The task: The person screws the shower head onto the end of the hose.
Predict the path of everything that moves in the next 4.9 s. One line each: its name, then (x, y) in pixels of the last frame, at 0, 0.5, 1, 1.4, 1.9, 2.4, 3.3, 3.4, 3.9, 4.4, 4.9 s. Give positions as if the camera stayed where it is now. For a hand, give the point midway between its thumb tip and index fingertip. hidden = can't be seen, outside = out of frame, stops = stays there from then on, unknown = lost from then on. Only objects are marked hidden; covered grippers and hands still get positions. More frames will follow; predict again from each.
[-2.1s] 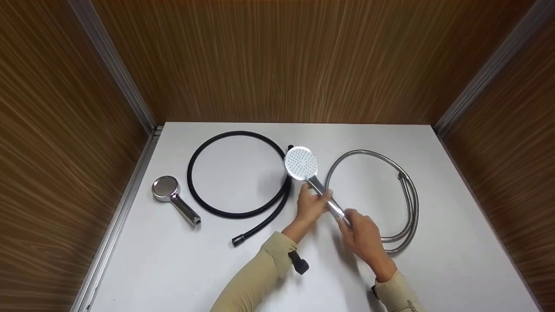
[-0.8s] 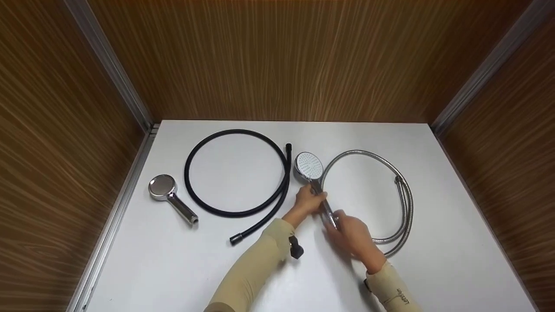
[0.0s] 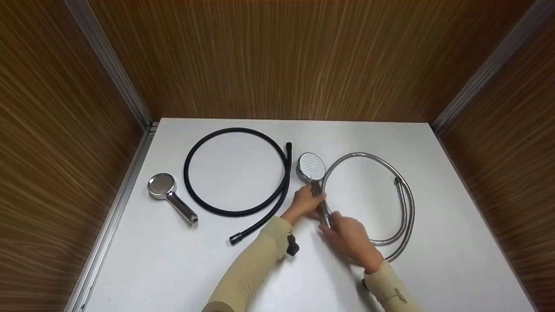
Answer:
left hand: (327, 192) (324, 194) (324, 194) (319, 185) (289, 184) (268, 190) (227, 194) (221, 195) (204, 197) (196, 200) (184, 201)
right hand: (329, 222) (330, 223) (329, 220) (326, 212) (310, 204) (290, 205) (261, 218) (258, 221) (246, 235) (241, 240) (240, 240)

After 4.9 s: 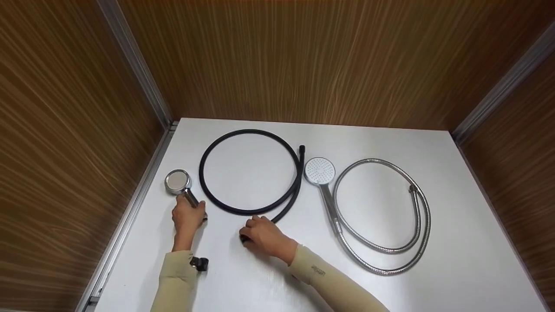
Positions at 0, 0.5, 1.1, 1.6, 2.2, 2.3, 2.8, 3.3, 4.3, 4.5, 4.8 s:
small chrome shower head: (186, 192) (186, 191) (190, 193) (187, 195) (188, 198) (187, 198) (185, 202) (186, 205) (183, 208) stops
left hand: (198, 197) (204, 199) (206, 196) (214, 198) (214, 198) (214, 198) (212, 199) (210, 199) (206, 198) stops
right hand: (249, 238) (248, 236) (245, 231) (242, 225) (240, 215) (239, 213) (238, 210) stops

